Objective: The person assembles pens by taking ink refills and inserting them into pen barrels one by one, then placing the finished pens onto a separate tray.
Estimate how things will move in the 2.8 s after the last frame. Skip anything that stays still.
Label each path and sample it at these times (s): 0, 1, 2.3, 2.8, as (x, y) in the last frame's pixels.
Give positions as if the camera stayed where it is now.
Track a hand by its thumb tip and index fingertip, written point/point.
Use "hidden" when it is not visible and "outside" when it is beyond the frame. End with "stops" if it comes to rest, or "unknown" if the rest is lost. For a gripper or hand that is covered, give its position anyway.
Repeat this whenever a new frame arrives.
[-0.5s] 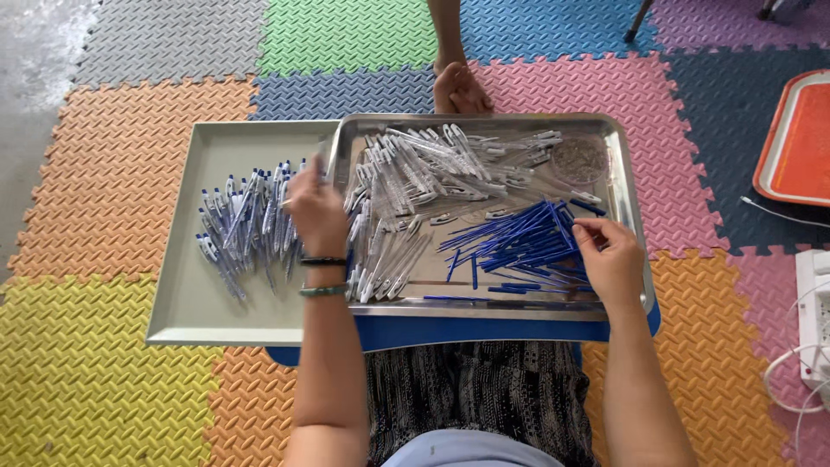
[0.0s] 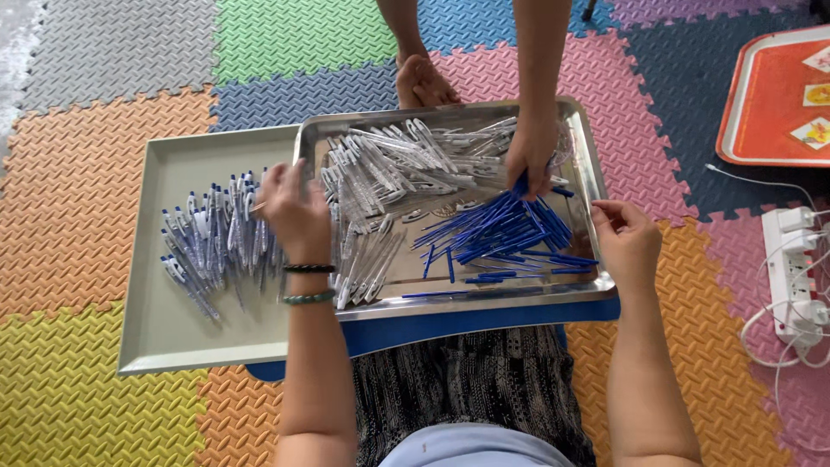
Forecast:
clear pen barrel with white clip: hidden (440, 191) (430, 151) (449, 177)
small metal spring: hidden hidden (561, 133) (460, 153)
left hand: (312, 183)/(302, 159) (434, 203)/(438, 192) (437, 143)/(440, 134) (449, 181)/(453, 164)
right hand: (590, 209)/(596, 204) (564, 171)/(558, 157) (555, 139)/(566, 112) (462, 148)/(470, 138)

